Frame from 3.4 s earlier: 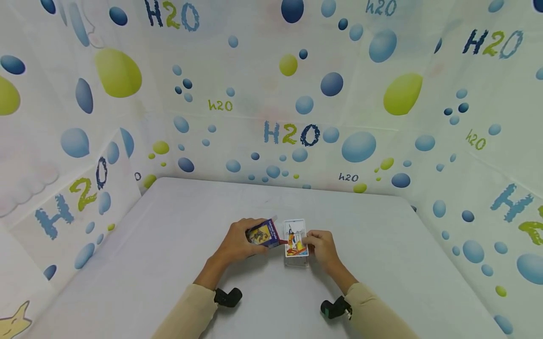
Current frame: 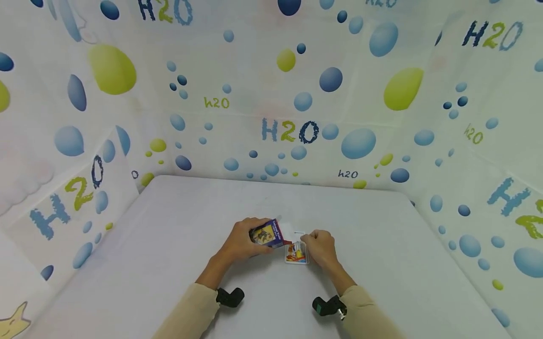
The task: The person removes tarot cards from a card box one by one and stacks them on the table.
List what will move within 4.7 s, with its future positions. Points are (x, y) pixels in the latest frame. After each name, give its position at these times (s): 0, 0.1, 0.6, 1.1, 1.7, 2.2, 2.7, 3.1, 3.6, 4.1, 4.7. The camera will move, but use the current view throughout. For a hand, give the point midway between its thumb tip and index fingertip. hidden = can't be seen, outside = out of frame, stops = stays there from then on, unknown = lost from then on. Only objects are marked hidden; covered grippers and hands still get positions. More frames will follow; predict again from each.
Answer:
left hand: (266, 235) (267, 236) (267, 236) (266, 235) (265, 234) (265, 234) (264, 234) (263, 232) (261, 230) (259, 227) (258, 227)
right hand: (298, 241) (296, 235) (281, 227) (277, 233) (275, 233) (276, 228) (282, 227) (287, 227) (291, 231) (291, 237) (291, 239)

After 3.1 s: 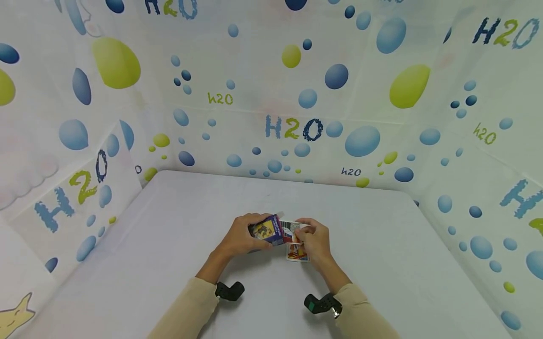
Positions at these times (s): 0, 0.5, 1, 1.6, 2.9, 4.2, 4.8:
purple tarot card box: (266, 231) (263, 228) (260, 225) stops
dark tarot card with horizontal swords: (290, 232) (290, 230) (291, 229) (293, 233) (296, 240) (295, 245) (297, 246)
left hand: (266, 230) (264, 228) (262, 225) stops
right hand: (289, 225) (293, 229) (293, 235) (293, 237) (299, 242) (298, 246) (301, 246)

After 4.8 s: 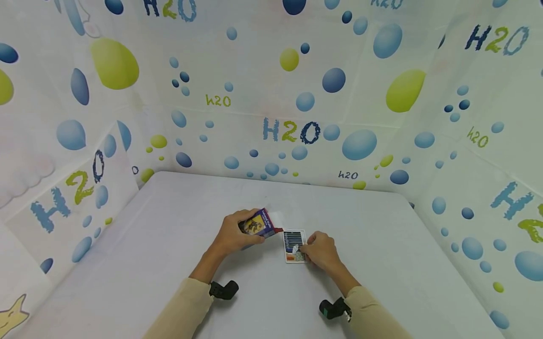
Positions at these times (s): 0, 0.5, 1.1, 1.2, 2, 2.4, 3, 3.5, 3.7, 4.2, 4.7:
left hand: (256, 223) (253, 222) (255, 223) (255, 223) (260, 228) stops
right hand: (298, 247) (298, 249) (298, 249) (298, 249) (293, 219) (282, 217) (272, 228) (271, 227) (272, 226) (280, 226) (288, 225)

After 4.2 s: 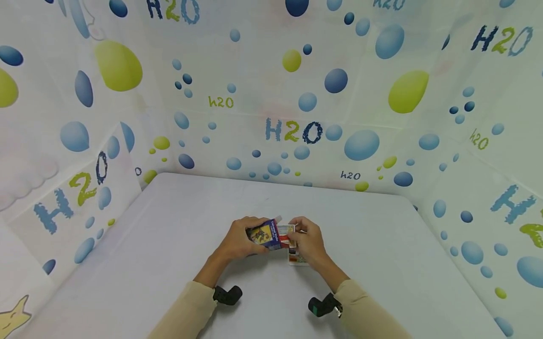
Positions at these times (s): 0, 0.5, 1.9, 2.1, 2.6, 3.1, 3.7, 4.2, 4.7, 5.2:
pale tarot card with red-robed figure: (286, 235) (287, 235) (289, 236) (291, 237) (296, 240) (297, 245) (295, 250) stops
right hand: (282, 228) (290, 228) (292, 239) (295, 240) (300, 243) (301, 248) (301, 254) (301, 255) (298, 235) (283, 226)

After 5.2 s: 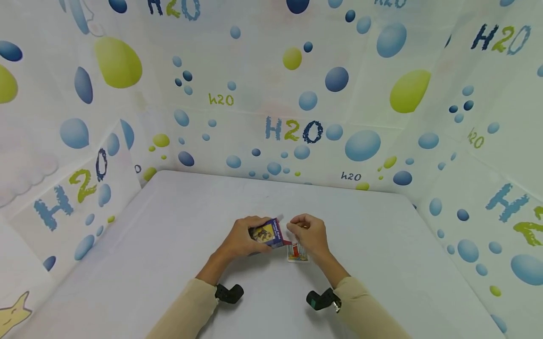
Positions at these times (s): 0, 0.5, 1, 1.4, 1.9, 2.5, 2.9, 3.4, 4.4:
black, blue and red tarot card: hidden hidden (284, 227) (285, 226) (288, 232) (290, 231) (291, 231) (294, 232) (300, 231)
right hand: (283, 224) (277, 230) (275, 227) (276, 224) (284, 222) (294, 222) (298, 227) (298, 233) (303, 237)

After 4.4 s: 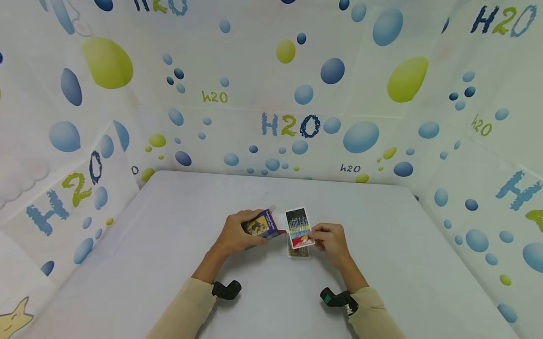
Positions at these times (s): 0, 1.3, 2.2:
black, blue and red tarot card: (300, 228) (296, 241) (298, 242)
right hand: (303, 234) (300, 249) (300, 243)

